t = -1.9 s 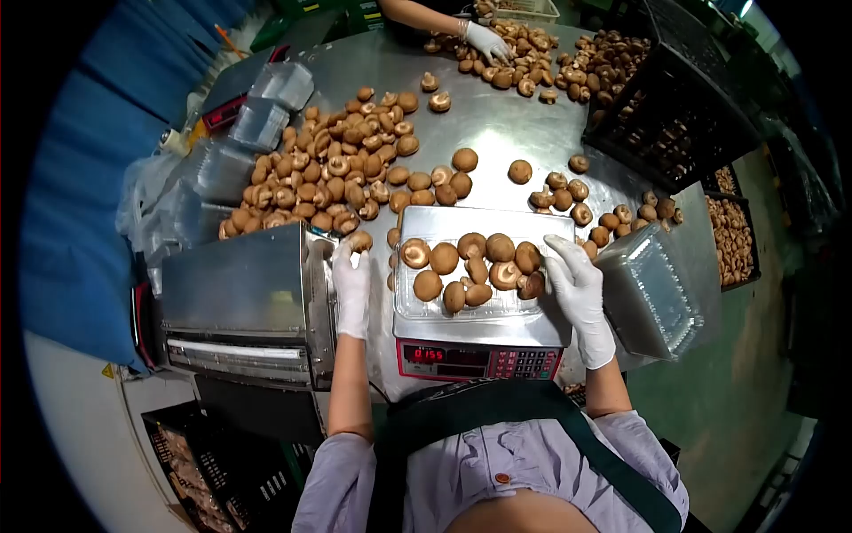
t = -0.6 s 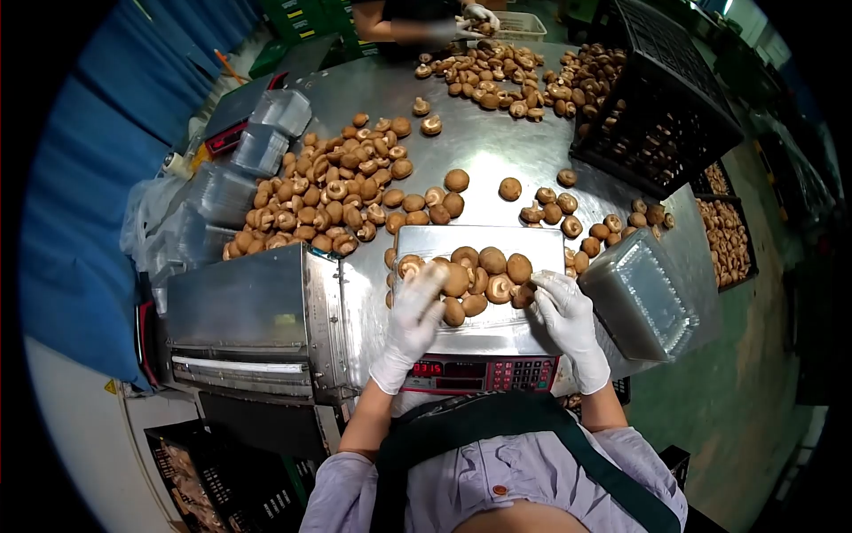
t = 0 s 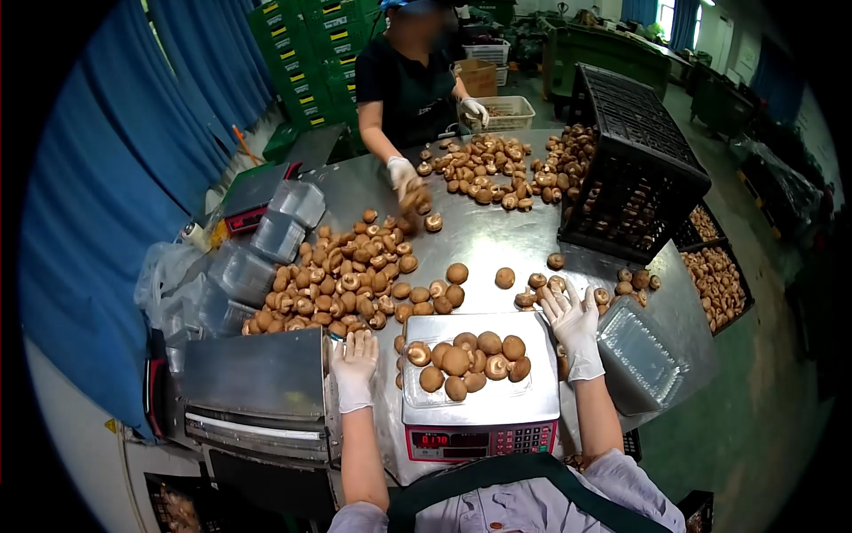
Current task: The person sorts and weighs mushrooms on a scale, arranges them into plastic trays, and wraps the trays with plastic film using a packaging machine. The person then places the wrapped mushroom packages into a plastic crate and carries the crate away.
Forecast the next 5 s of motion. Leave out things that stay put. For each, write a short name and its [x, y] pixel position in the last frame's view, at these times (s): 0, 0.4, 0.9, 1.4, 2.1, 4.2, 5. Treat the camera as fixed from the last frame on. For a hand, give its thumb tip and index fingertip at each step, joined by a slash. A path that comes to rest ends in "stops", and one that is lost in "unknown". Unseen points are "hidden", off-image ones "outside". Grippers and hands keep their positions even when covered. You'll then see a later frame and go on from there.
clear plastic tray of mushrooms: [466, 365] [466, 365] [466, 365] [466, 365] [466, 365] [239, 379] [239, 379]
left hand: [337, 344]/[348, 334] [344, 340]/[355, 331] [326, 317]/[335, 307] [343, 340]/[352, 329] [379, 355]/[384, 352] [200, 382]/[203, 373] [197, 432]/[204, 428]
right hand: [591, 285]/[563, 279] [588, 286]/[562, 282] [587, 272]/[564, 270] [419, 225]/[405, 199] [550, 345]/[550, 339] [276, 365]/[288, 364] [303, 456]/[296, 438]

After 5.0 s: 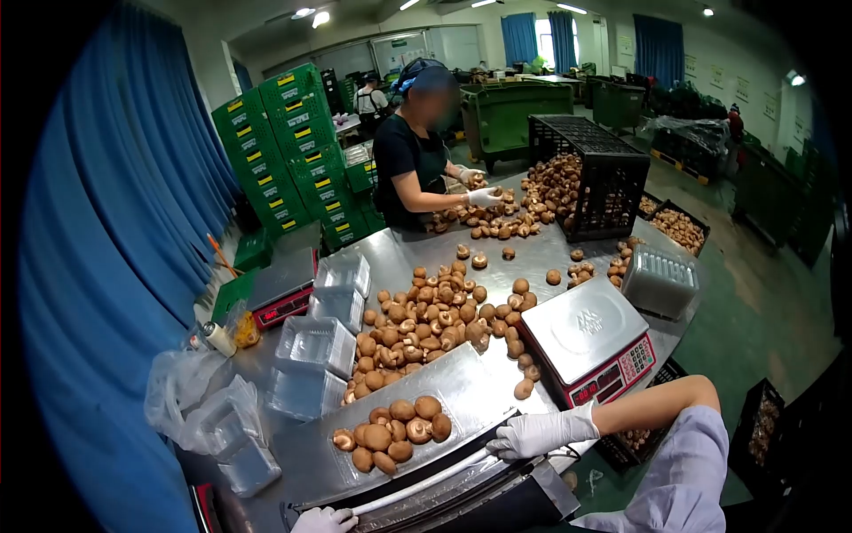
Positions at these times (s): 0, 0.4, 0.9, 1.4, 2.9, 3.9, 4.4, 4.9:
clear plastic tray of mushrooms: [393, 434] [393, 434] [393, 434] [393, 434] [395, 437] [443, 513] [482, 532] [495, 528]
clear plastic wrapping film: [429, 493] [428, 490] [429, 492] [437, 524] [398, 441] [438, 504] [478, 525] [494, 522]
left hand: [348, 530]/[354, 520] [353, 527]/[352, 520] [345, 525]/[352, 521] outside [338, 464]/[344, 472] outside outside outside
right hand: [517, 454]/[499, 444] [508, 457]/[494, 450] [508, 452]/[497, 448] [591, 438]/[587, 440] [445, 405]/[458, 406] [511, 482]/[511, 477] [532, 489]/[536, 484] [532, 504]/[519, 511]

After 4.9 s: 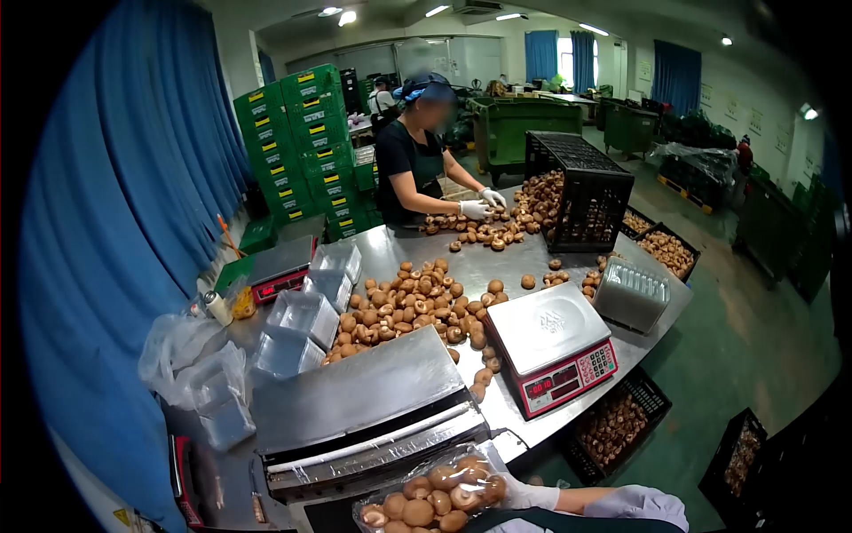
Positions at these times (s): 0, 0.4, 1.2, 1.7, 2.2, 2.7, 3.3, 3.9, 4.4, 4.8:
clear plastic tray of mushrooms: [433, 497] [472, 508] [472, 531] outside outside hidden hidden hidden hidden hidden
clear plastic tray: hidden hidden hidden hidden hidden hidden [629, 286] [627, 288] [545, 326] [538, 336]
clear plastic wrapping film: [433, 492] [471, 503] [468, 531] outside outside hidden hidden hidden hidden hidden
left hand: [392, 532]/outside [440, 520]/[445, 524] outside outside outside outside [515, 438]/[510, 438] [490, 404]/[474, 408] [463, 376]/[461, 380] [435, 337]/[444, 330]
right hand: [469, 480]/[457, 485] [491, 481]/[481, 493] [447, 531]/outside outside outside [452, 505]/[442, 502] [642, 300]/[645, 296] [651, 279]/[649, 277] [572, 312]/[567, 308] [501, 264]/[500, 276]

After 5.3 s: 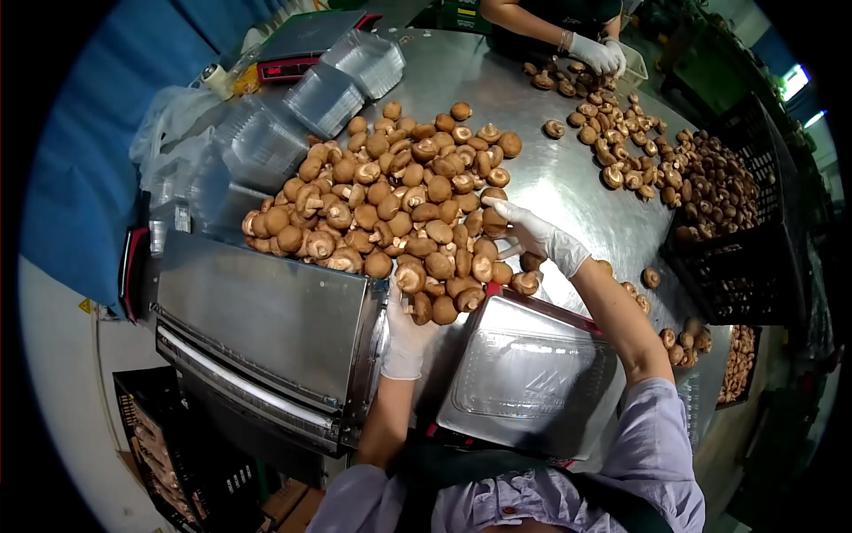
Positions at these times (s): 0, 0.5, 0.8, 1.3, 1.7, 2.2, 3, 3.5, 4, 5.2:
handful of brown mushrooms: [449, 280] [448, 273] [449, 268] [446, 253] [551, 354] [587, 440] [577, 474] [590, 523] stops
brown mushroom: hidden hidden hidden hidden hidden [615, 391] [602, 402] [590, 416] [629, 426] hidden
small brown mushroom: hidden hidden hidden hidden hidden hidden [546, 391] [546, 391] [546, 391] [521, 338]
large brown mushroom: hidden hidden hidden hidden hidden hidden [502, 401] [480, 392] [489, 390] [489, 390]
left hand: [389, 276]/[423, 261] [415, 270]/[418, 253] [424, 259]/[427, 245] [414, 231]/[428, 224] [533, 312]/[533, 290] [539, 404]/[543, 377] [506, 423]/[522, 406] [493, 414]/[504, 395] [478, 396]/[477, 367] [512, 336]/[524, 308]
right hand: [496, 202]/[485, 202] [477, 270]/[472, 225] [463, 279]/[462, 217] [458, 259]/[456, 201] [552, 343]/[579, 282] [573, 410]/[607, 381] [549, 433]/[573, 406] [568, 429]/[594, 391] [609, 432]/[640, 397] [574, 431]/[611, 391]

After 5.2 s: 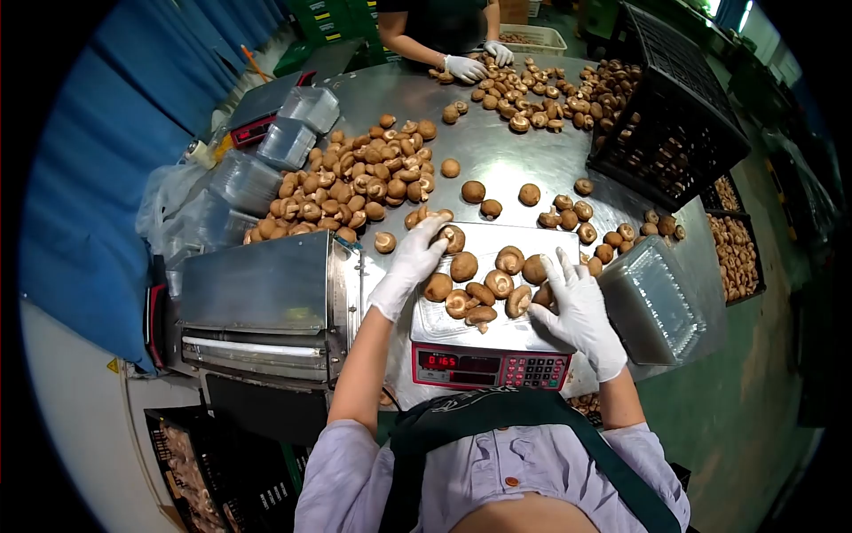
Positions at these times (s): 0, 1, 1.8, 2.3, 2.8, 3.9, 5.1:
small brown mushroom: [450, 239] [391, 287] [405, 299] [405, 299] [405, 299] [437, 274] [434, 273]
large brown mushroom: [437, 286] hidden [500, 281] [552, 323] [592, 356] hidden hidden
left hand: [444, 241]/[447, 219] [396, 301]/[376, 275] [393, 387]/[393, 381] [394, 365]/[393, 357] [398, 311]/[386, 296] [439, 283]/[428, 258] [410, 301]/[410, 285]
right hand: [532, 308]/[547, 256] [432, 298]/[425, 275] [499, 300]/[495, 265] unknown

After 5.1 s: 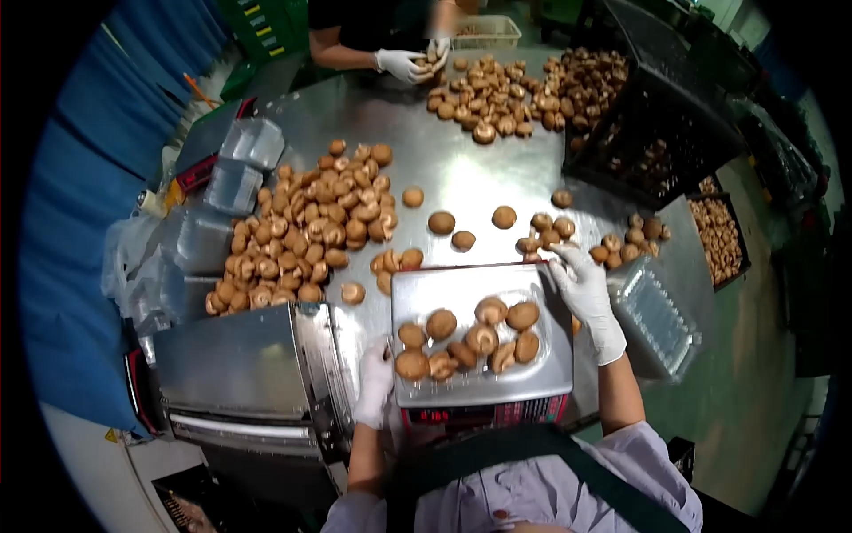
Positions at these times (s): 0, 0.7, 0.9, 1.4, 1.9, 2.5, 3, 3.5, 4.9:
brown mushroom: hidden [379, 364] [380, 366] [375, 363] [367, 337] [379, 354] [391, 370] [409, 371] hidden
left hand: [390, 352]/[387, 335] [371, 363]/[370, 352] [370, 363]/[370, 351] [366, 360]/[364, 348] [363, 336]/[350, 319] [401, 334]/[395, 320] [380, 364]/[386, 342] [375, 357]/[356, 342] [425, 381]/[433, 353]
right hand: [554, 267]/[557, 248] [567, 340]/[569, 328] [562, 342]/[562, 330] [549, 338]/[550, 324] [428, 343]/[413, 315] [460, 334]/[456, 295] [438, 373]/[435, 323] [434, 342]/[422, 337] [516, 346]/[513, 320]

